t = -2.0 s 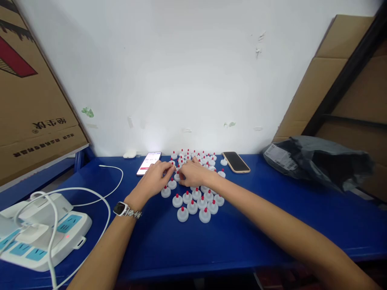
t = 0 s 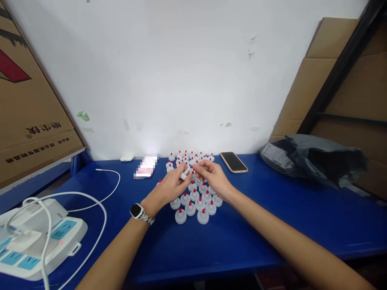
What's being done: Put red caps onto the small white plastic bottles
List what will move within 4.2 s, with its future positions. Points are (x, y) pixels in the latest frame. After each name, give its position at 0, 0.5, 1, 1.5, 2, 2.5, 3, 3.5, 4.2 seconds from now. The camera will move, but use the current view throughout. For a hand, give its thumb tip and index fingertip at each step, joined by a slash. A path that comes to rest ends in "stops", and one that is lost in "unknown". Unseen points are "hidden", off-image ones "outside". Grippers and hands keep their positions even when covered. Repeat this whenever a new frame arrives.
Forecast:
white plastic nozzle lid: (186, 172) (191, 180) (194, 179) (189, 174) hidden hidden hidden hidden hidden
group of white lids with red caps: (193, 189) (193, 189) (193, 189) (193, 189) (193, 189) (193, 189) (195, 177) (191, 168) (184, 170)
left hand: (193, 175)/(189, 178) (194, 186)/(193, 183) (199, 185)/(199, 166) (193, 180)/(193, 171) (176, 176)/(176, 167) (192, 219)/(174, 177) (200, 206)/(182, 169) (198, 188)/(179, 161) (182, 190)/(171, 175)
right hand: (195, 165)/(197, 170) (194, 170)/(199, 175) (195, 168)/(198, 182) (195, 169)/(197, 177) (183, 172)/(183, 174) (209, 203)/(207, 174) (201, 202)/(200, 173) (197, 183)/(199, 162) (191, 159)/(191, 156)

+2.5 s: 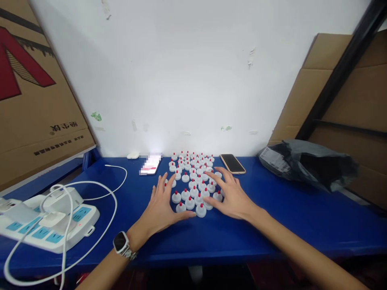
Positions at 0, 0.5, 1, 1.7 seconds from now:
group of white lids with red caps: (193, 182) (195, 175) (191, 167) (185, 169)
left hand: (190, 211)/(176, 174) (198, 201)/(184, 168) (197, 185)/(181, 161) (183, 186)/(173, 172)
right hand: (206, 198)/(206, 173) (200, 198)/(200, 172) (197, 181)/(199, 162) (192, 159)/(193, 156)

